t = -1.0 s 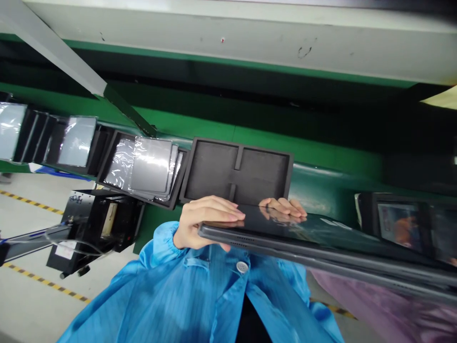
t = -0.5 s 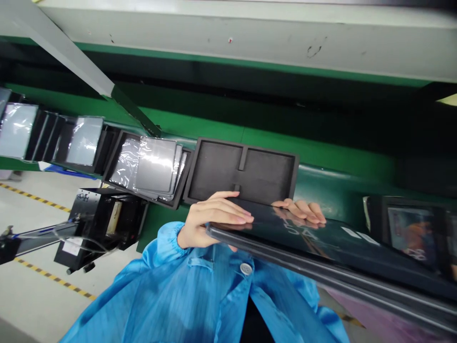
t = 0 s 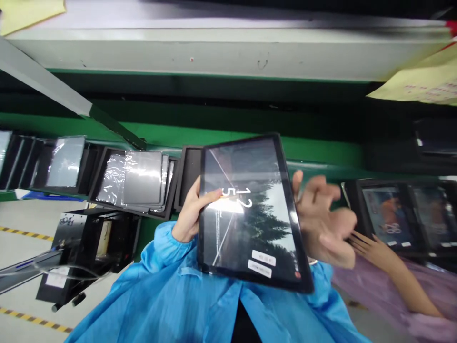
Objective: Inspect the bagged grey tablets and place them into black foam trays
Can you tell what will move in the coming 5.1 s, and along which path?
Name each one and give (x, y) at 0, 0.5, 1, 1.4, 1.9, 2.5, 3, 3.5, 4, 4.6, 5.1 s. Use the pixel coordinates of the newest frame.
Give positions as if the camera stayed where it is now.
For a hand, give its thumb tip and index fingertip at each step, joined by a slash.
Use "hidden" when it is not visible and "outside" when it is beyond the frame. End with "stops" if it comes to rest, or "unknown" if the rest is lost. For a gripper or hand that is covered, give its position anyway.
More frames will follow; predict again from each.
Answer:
tablet with clock lock screen: (246, 210) (234, 193) (238, 191) (249, 185) (246, 181) (238, 172) (199, 179) (203, 175) (259, 182) (291, 194) (291, 194)
bagged tablet with blue screen: (266, 218) (258, 194) (264, 195) (264, 197) (263, 197) (264, 190) (256, 181) (246, 178) (299, 193) (331, 202) (331, 202)
black foam tray: (228, 183) (228, 183) (228, 183) (228, 183) (228, 183) (228, 183) (228, 183) (226, 178) (280, 188) (311, 198) (311, 198)
left hand: (226, 188)/(219, 181) (214, 183)/(200, 159) (221, 182)/(205, 154) (228, 167)/(224, 150) (225, 164)/(221, 148) (214, 158)/(205, 140) (191, 167)/(187, 161) (183, 179)/(179, 176) (238, 189)/(233, 180) (237, 194)/(246, 192) (220, 185)/(211, 167)

